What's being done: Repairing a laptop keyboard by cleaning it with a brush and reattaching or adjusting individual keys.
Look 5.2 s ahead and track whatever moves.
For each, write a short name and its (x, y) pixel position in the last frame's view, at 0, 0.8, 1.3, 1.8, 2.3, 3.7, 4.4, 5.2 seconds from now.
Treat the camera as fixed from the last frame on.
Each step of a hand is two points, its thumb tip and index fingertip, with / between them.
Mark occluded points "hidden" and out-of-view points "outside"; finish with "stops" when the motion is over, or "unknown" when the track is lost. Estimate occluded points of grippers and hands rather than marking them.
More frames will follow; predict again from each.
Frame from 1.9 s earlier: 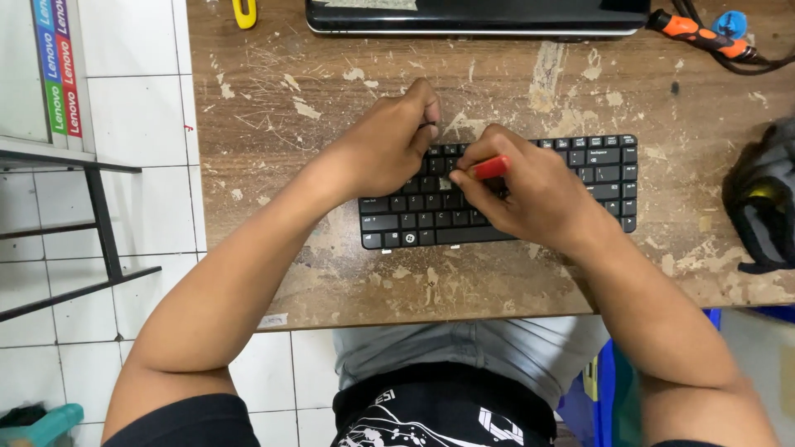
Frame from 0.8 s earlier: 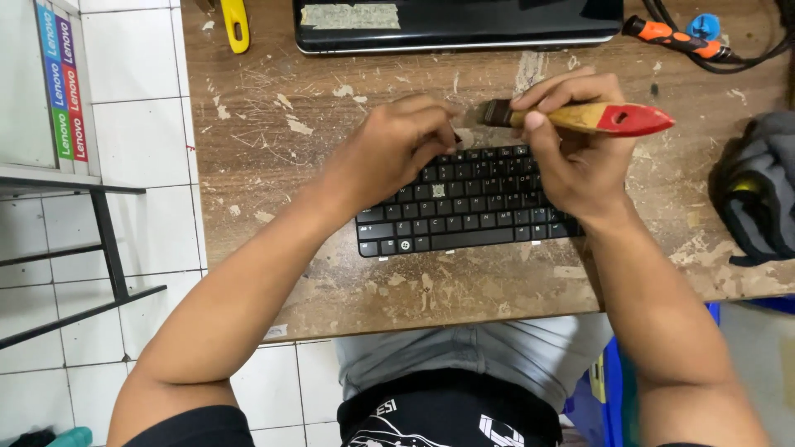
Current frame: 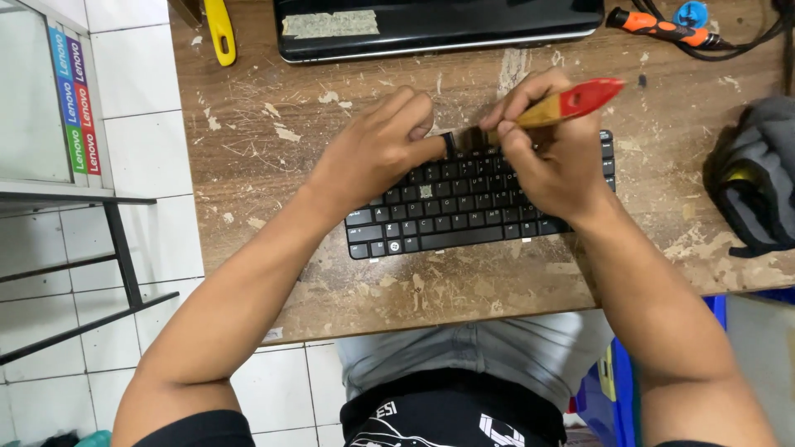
wooden paintbrush with red-tipped handle: (542, 114) (544, 105) (566, 88) (494, 102) stops
small black keycap: (448, 144) (445, 148) (445, 135) (452, 150) (456, 141) (446, 174) (432, 188) (427, 186)
left hand: (423, 121)/(428, 141) (444, 155)/(454, 130) (436, 127)/(448, 128) (451, 150)/(423, 159) (459, 156)/(453, 135) (413, 204)/(421, 151) (409, 207)/(420, 154) (407, 208)/(427, 126)
right hand: (500, 123)/(506, 116) (506, 117)/(518, 107) (526, 102)/(542, 91) (498, 111)/(494, 82) (458, 146)/(456, 129) (448, 175)/(444, 172) (437, 192)/(435, 180) (436, 185)/(438, 194)

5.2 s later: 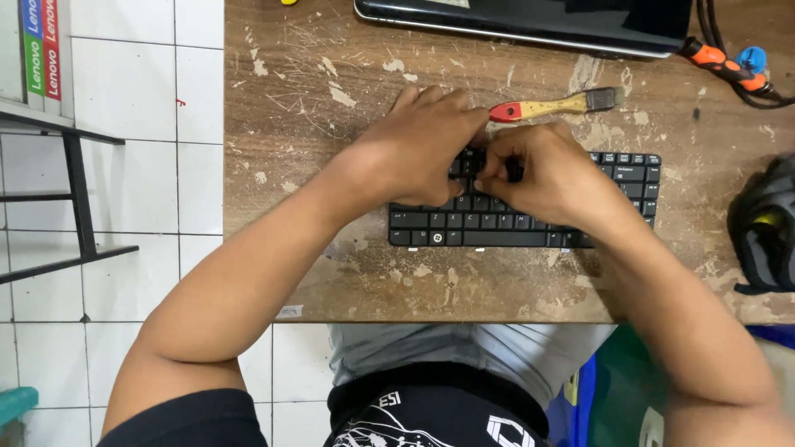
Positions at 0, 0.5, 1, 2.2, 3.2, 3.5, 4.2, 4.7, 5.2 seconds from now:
small black keycap: (602, 214) (602, 214) (602, 214) (602, 214) (602, 214) (602, 214) (602, 214) (529, 202) (487, 267)
left hand: (454, 200)/(488, 118) (447, 205)/(468, 149) (446, 204)/(462, 136) (500, 198)/(474, 169) (475, 194)/(500, 158) (473, 208)/(494, 164) (472, 213)/(480, 185) (476, 212)/(478, 193) (476, 211)/(478, 184)
right hand: (487, 182)/(490, 192) (496, 185)/(493, 181) (479, 194)/(487, 183) (522, 185)/(541, 150) (518, 188)/(547, 155) (520, 177)/(546, 150) (520, 173)/(554, 148) (509, 182)/(549, 152) (533, 192)/(559, 185)

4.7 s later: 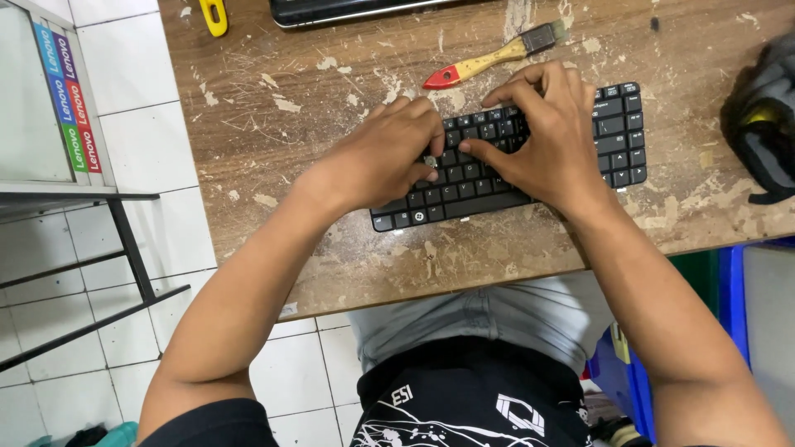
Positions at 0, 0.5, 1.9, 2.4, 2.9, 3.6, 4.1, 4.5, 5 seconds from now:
wooden paintbrush with red-tipped handle: (492, 58) (492, 58) (488, 61) (470, 128) (471, 140) (476, 142) (487, 113) (486, 80) (506, 118)
small black keycap: (447, 158) (457, 234) (405, 117) hidden hidden hidden hidden hidden hidden
left hand: (434, 183)/(432, 164) (434, 181)/(430, 155) (401, 132)/(390, 141) (395, 158)/(392, 155) (399, 159)/(396, 153) (392, 156)/(391, 156) (391, 158)/(388, 153) (390, 158)/(391, 150) (401, 153)/(401, 145)
right hand: (464, 146)/(493, 106) (481, 149)/(502, 136) (500, 64)/(497, 47) (439, 156)/(435, 150) (444, 163)/(438, 153) (441, 159)/(437, 163) (443, 140)/(439, 144) (453, 126)/(445, 114) (456, 146)/(459, 145)

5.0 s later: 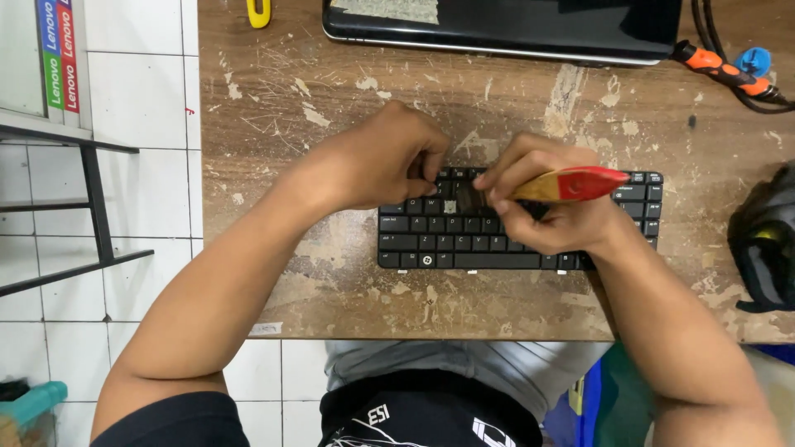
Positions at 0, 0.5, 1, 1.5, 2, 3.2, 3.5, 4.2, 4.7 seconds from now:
wooden paintbrush with red-tipped handle: (542, 187) (544, 159) (536, 149) (540, 137) (535, 140) (538, 143) (545, 115) (519, 128) (519, 128)
small black keycap: hidden (454, 141) (456, 145) (457, 142) (458, 139) (466, 139) (466, 142) (479, 166) (480, 169)
left hand: (425, 191)/(427, 185) (456, 166)/(486, 95) (446, 167)/(490, 73) (446, 174)/(484, 62) (440, 172)/(482, 61) (454, 160)/(480, 70) (450, 162)/(491, 101) (472, 169)/(463, 176) (458, 143)/(460, 145)
right hand: (487, 205)/(491, 205) (493, 161)/(498, 153) (491, 161)/(490, 153) (496, 147)/(498, 135) (489, 151)/(492, 134) (505, 156)/(501, 147) (538, 138)/(524, 114) (483, 194)/(479, 145) (486, 181)/(479, 159)

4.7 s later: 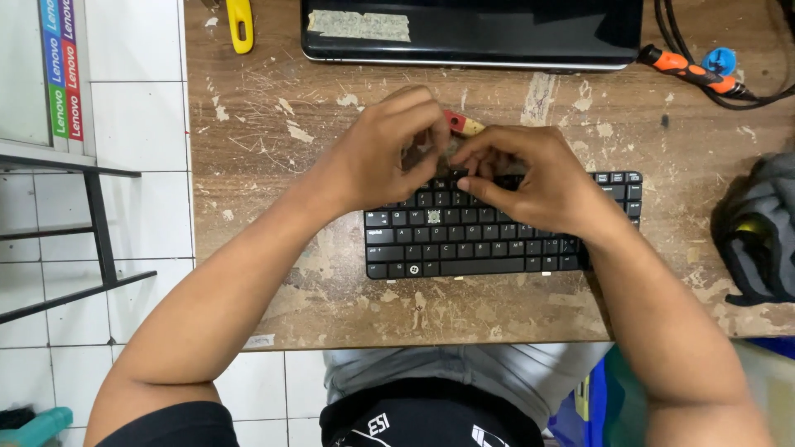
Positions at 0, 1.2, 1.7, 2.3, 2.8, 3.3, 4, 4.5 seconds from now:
small black keycap: (457, 175) (429, 213) (430, 212) stops
left hand: (435, 151)/(436, 153) (416, 206)/(422, 182) (412, 207)/(422, 180) (423, 276)/(419, 227) (442, 279)/(429, 225) (441, 279)/(433, 224) (445, 271)/(431, 222) (448, 276)/(430, 221)
right hand: (464, 187)/(455, 166) (442, 215)/(441, 212) (442, 214)/(445, 209) (442, 218)/(438, 206) (436, 212)/(440, 205) (440, 209)/(440, 204) (445, 208)/(448, 208) (441, 216)/(453, 211)

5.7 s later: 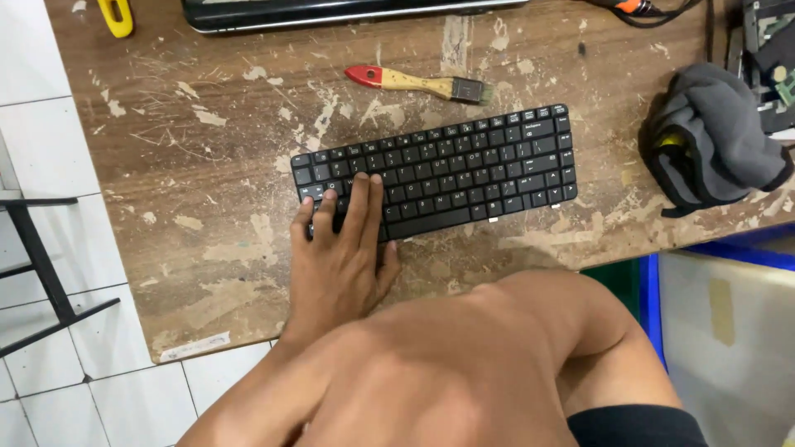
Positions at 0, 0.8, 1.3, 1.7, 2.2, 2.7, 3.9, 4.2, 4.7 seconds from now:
left hand: (393, 242)/(374, 181) (393, 242)/(374, 180) (395, 239)/(374, 177) (392, 246)/(377, 179) (401, 248)/(378, 187) (368, 226)/(346, 182) (378, 216)/(357, 177) (399, 254)/(360, 163) (399, 251)/(362, 173)
right hand: (457, 406)/(393, 405) (457, 148)/(451, 179) (376, 386)/(409, 357) (360, 412)/(409, 361) (393, 144)/(408, 143) (412, 179)/(393, 180) (429, 232)/(383, 152) (448, 234)/(379, 162) (419, 219)/(382, 180)

